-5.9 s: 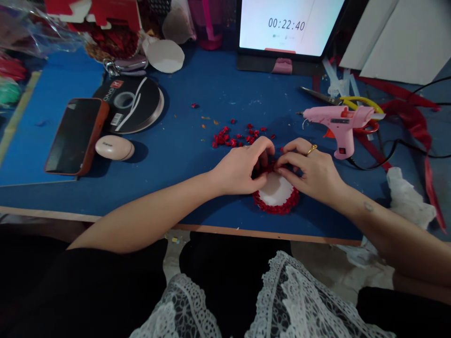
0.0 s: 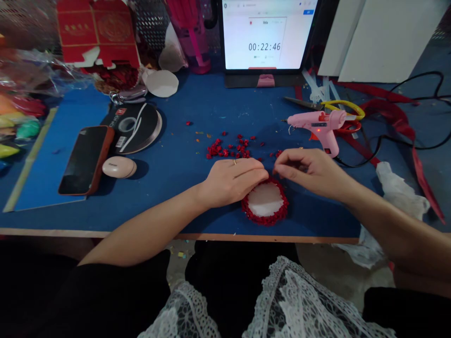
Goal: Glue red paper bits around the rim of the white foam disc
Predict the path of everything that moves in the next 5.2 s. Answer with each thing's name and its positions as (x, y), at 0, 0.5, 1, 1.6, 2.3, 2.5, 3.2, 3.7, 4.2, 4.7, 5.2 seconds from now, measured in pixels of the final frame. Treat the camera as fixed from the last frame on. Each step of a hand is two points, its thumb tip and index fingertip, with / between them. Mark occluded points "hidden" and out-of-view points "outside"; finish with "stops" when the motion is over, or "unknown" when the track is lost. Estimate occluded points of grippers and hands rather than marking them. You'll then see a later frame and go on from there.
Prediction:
pink hot glue gun: (319, 126) (320, 127) (329, 121) (323, 149) (322, 147) (322, 148) (321, 146) (321, 123) (318, 126) stops
red paper bit: (262, 164) (256, 156) (252, 151) (252, 152) (252, 153) (252, 153) (253, 156) (257, 159) (262, 166) (265, 173) (267, 173)
left hand: (262, 175)/(265, 177) (254, 154)/(251, 157) (256, 151)/(249, 151) (260, 155)/(251, 153) (258, 153)/(249, 152) (259, 155)/(250, 153) (259, 156)/(250, 155) (257, 157)/(252, 159) (259, 167)/(260, 170) (262, 174)/(260, 175) (261, 172)/(262, 174)
right hand: (276, 170)/(281, 176) (328, 130)/(344, 120) (316, 138)/(323, 143) (310, 166)/(307, 167) (309, 166)/(306, 167) (309, 166)/(306, 168) (308, 163)/(310, 167) (309, 138)/(330, 149) (318, 143)/(322, 136) (273, 170)/(271, 173) (272, 168)/(270, 172)

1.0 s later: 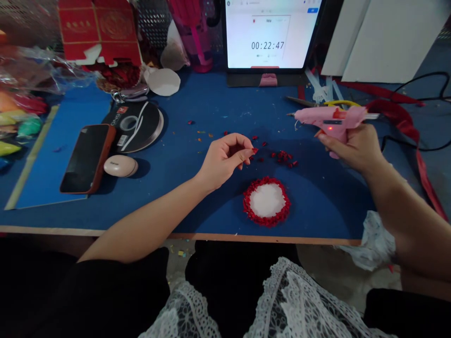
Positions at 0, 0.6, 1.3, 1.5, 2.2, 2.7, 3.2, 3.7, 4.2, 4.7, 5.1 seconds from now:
pink hot glue gun: (333, 121) (327, 149) (326, 148) (326, 148) (325, 147) (324, 124) stops
red paper bit: (254, 151) (254, 152) (254, 153) (254, 153) (256, 156) (260, 159) (264, 166) (268, 173) stops
left hand: (259, 151)/(251, 151) (263, 155)/(253, 153) (261, 153)/(252, 152) (262, 155)/(252, 153) (262, 156)/(252, 155) (260, 157)/(255, 159) (262, 167)/(262, 170) (265, 174)/(262, 175) (264, 172)/(264, 174) stops
right hand: (319, 139)/(325, 144) (313, 167)/(310, 168) (312, 166)/(309, 168) (312, 167)/(309, 169) (311, 163)/(313, 167) (311, 138)/(333, 149) (322, 143)/(326, 136) (276, 170)/(273, 173) (274, 169)/(272, 173) (275, 167)/(275, 168) (270, 171)/(271, 167)

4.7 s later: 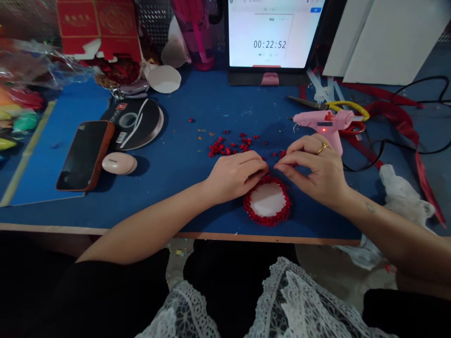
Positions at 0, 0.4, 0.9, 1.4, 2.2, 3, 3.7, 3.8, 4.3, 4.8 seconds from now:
left hand: (265, 171)/(265, 171) (263, 171)/(265, 173) (265, 170)/(264, 172) (261, 169)/(264, 172) (266, 168)/(267, 171) (268, 175)/(268, 178) (261, 180)/(265, 179) stops
right hand: (276, 167)/(276, 167) (271, 171)/(272, 167) (286, 164)/(286, 170) (291, 163)/(293, 174) (277, 168)/(279, 170) (273, 175)/(275, 177) (276, 180)/(279, 183) stops

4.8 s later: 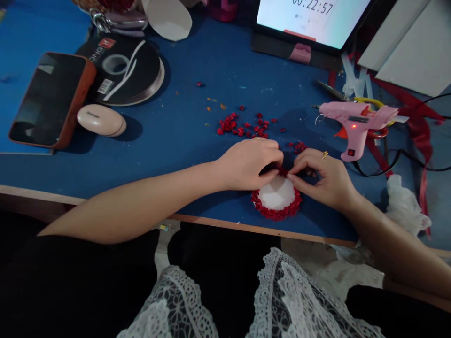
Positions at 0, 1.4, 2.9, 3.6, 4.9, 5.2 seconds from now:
left hand: (273, 170)/(275, 171) (274, 171)/(283, 175) stops

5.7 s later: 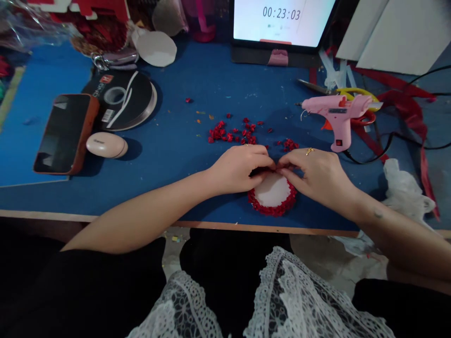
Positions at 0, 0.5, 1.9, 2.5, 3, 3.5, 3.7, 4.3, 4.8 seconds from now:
white foam disc with red rim: (272, 191) (272, 191) (271, 190) (272, 190) (272, 190) (271, 190) (271, 190) (267, 182) (267, 182)
left hand: (265, 171)/(274, 172) (265, 171)/(274, 172) (264, 172)/(274, 172) (265, 172)/(274, 172) (265, 172)/(274, 173) (264, 172)/(273, 173) (263, 172)/(273, 172) (255, 164)/(263, 162) (255, 151)/(257, 149)
right hand: (283, 167)/(279, 169) (282, 167)/(278, 169) (281, 167)/(280, 170) (282, 167)/(279, 170) (281, 167)/(280, 170) (283, 168)/(280, 170) (282, 168)/(280, 171) (289, 156)/(294, 159) (303, 146)/(303, 158)

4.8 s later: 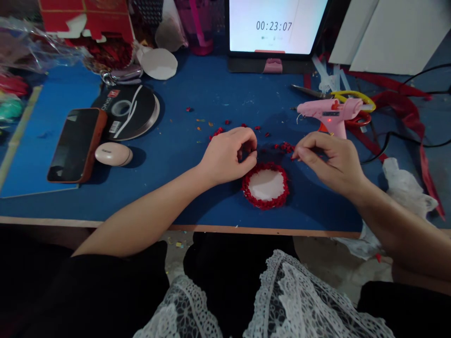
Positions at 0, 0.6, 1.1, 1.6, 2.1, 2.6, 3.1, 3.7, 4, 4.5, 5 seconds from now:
red paper bit: hidden hidden hidden hidden hidden hidden hidden hidden (292, 157) (280, 168) (278, 164)
left hand: (253, 155)/(255, 154) (256, 172)/(266, 158) (250, 139)/(248, 139) (248, 139)/(248, 139) (258, 149)/(258, 146) (245, 130)/(239, 133) (251, 138)/(244, 139) (254, 141)/(247, 142) (253, 142)/(248, 143) (279, 169)/(277, 165) (278, 168)/(276, 169)
right hand: (297, 149)/(299, 160) (320, 135)/(324, 146) (327, 135)/(330, 147) (303, 149)/(305, 156) (300, 151)/(320, 165) (313, 146)/(310, 153) (316, 154)/(302, 145) (297, 159)/(293, 155) (296, 156)/(294, 156) (280, 166)/(285, 167) (278, 164)/(282, 165)

